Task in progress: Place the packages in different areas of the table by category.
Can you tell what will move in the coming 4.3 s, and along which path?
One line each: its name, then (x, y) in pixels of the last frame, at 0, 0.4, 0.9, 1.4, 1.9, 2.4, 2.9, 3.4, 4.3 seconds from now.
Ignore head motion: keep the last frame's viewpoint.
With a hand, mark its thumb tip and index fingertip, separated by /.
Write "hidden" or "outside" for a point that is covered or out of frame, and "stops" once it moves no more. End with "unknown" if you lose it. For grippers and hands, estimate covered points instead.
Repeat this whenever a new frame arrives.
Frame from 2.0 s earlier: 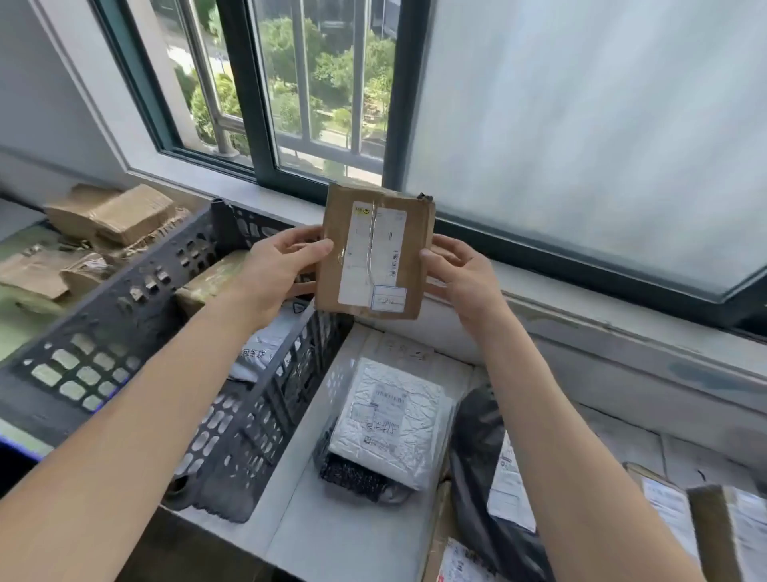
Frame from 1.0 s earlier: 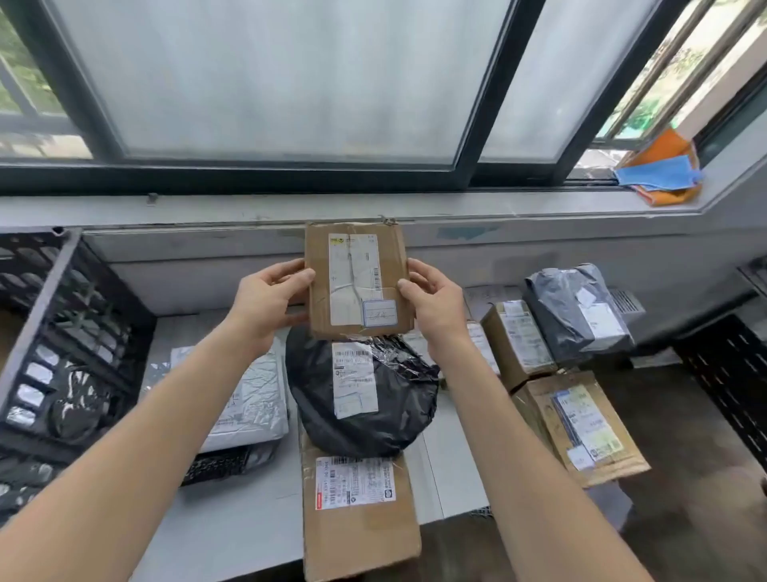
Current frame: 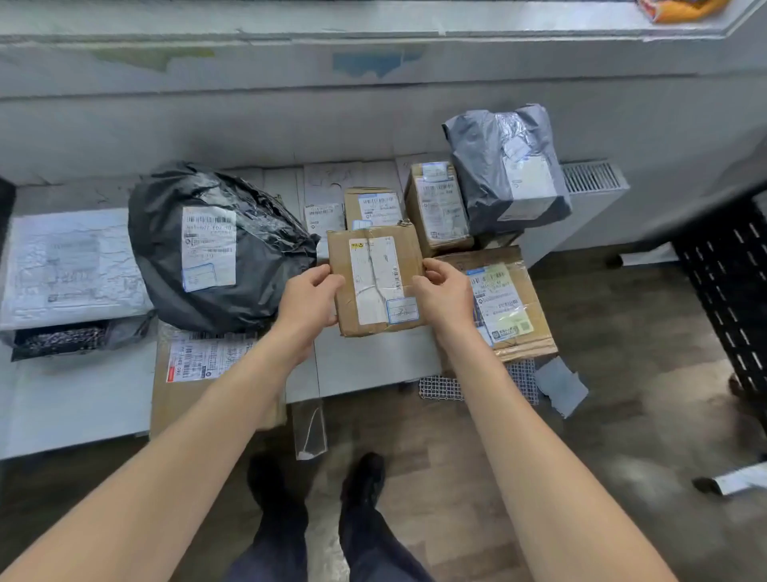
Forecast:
small flat cardboard box with blue-edged sticker: (376, 280) (362, 310) (351, 313) (351, 328) stops
left hand: (339, 277)/(345, 262) (344, 314)/(349, 302) (335, 320)/(336, 308) (271, 218)/(250, 182) outside outside outside outside outside
right hand: (416, 279)/(424, 260) (393, 304)/(402, 292) (381, 314)/(395, 299) (328, 217)/(331, 181) outside outside outside outside outside

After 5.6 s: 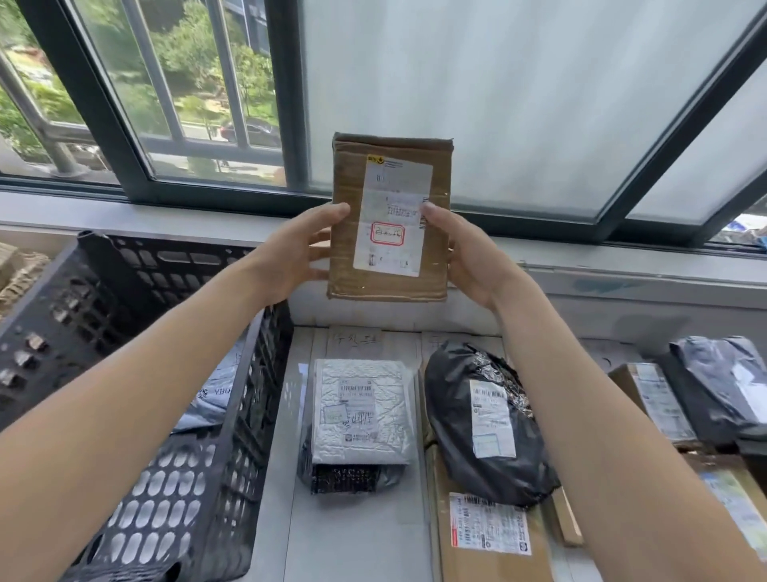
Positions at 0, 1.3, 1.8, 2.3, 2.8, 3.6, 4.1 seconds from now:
taped cardboard box with red-edged sticker: (391, 218) (667, 380) (649, 438) (658, 491) (647, 504) (631, 488) (631, 488)
left hand: (348, 211)/(360, 223) (640, 361)/(636, 371) (613, 424)/(615, 430) (614, 471)/(606, 477) (602, 490)/(599, 496) (559, 389)/(527, 348) (350, 321)/(317, 284)
right hand: (420, 209)/(410, 216) (702, 374)/(687, 362) (678, 433)/(664, 414) (687, 482)/(674, 465) (666, 494)/(656, 480) (598, 390)/(599, 345) (368, 330)/(375, 278)

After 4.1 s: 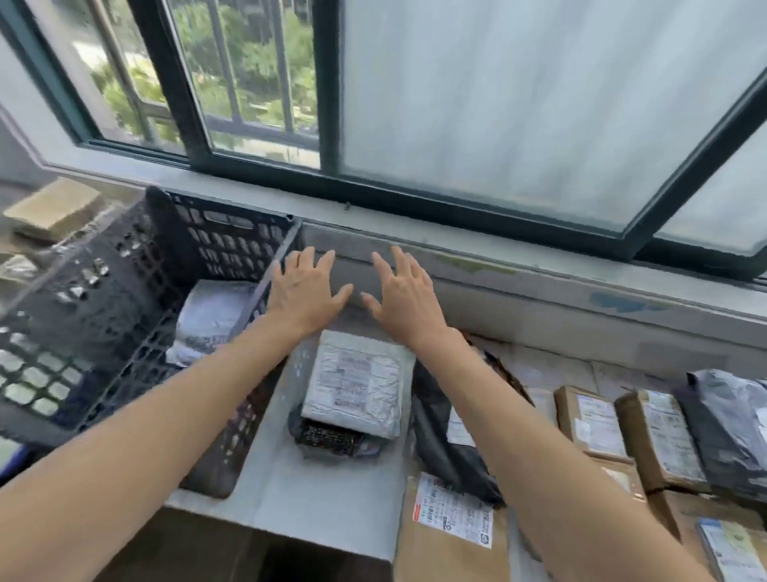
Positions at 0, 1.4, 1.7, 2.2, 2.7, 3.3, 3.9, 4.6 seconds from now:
grey China Post mailer bag: (213, 319) (213, 319) (197, 297) (209, 213) (307, 191) (358, 210) (488, 295) (493, 424)
left hand: (350, 283)/(328, 248) (166, 337)/(163, 332) (158, 326)/(145, 317) (159, 246)/(178, 244) (221, 201)/(232, 199) (332, 177)/(337, 166) (436, 275)/(436, 274) (447, 404)/(434, 397)
right hand: (363, 292)/(379, 250) (228, 345)/(214, 320) (206, 288)/(209, 286) (244, 231)/(243, 228) (354, 222)/(354, 218) (399, 158)/(406, 142) (539, 324)/(548, 315) (539, 445)/(553, 435)

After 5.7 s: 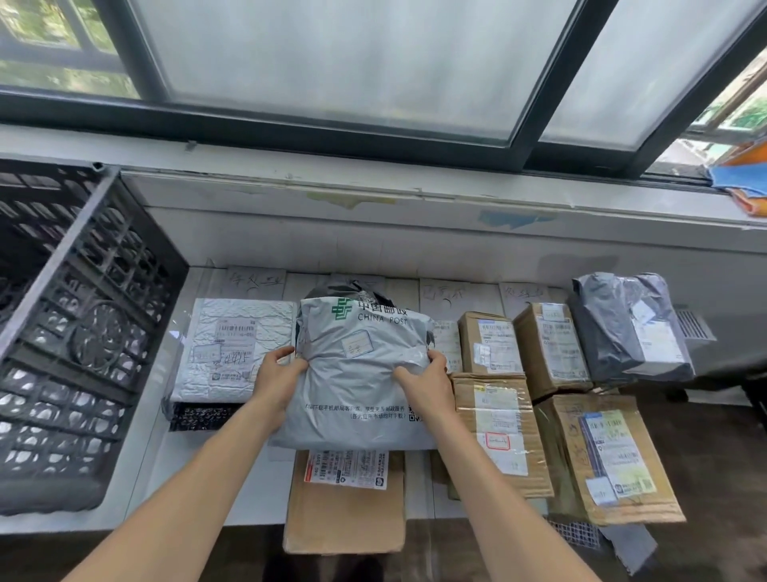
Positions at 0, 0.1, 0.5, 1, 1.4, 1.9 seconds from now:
grey China Post mailer bag: (357, 373) (357, 374) (355, 393) (360, 379) (360, 379) (353, 381)
left hand: (310, 361)/(295, 350) (309, 365)/(299, 351) (301, 389)/(293, 374) (306, 357)/(297, 345) (353, 358)/(342, 318) (324, 340)/(306, 307)
right hand: (396, 368)/(430, 350) (397, 368)/(430, 350) (394, 379)/(426, 364) (403, 379)/(438, 355) (373, 367)/(398, 332) (374, 364)/(401, 331)

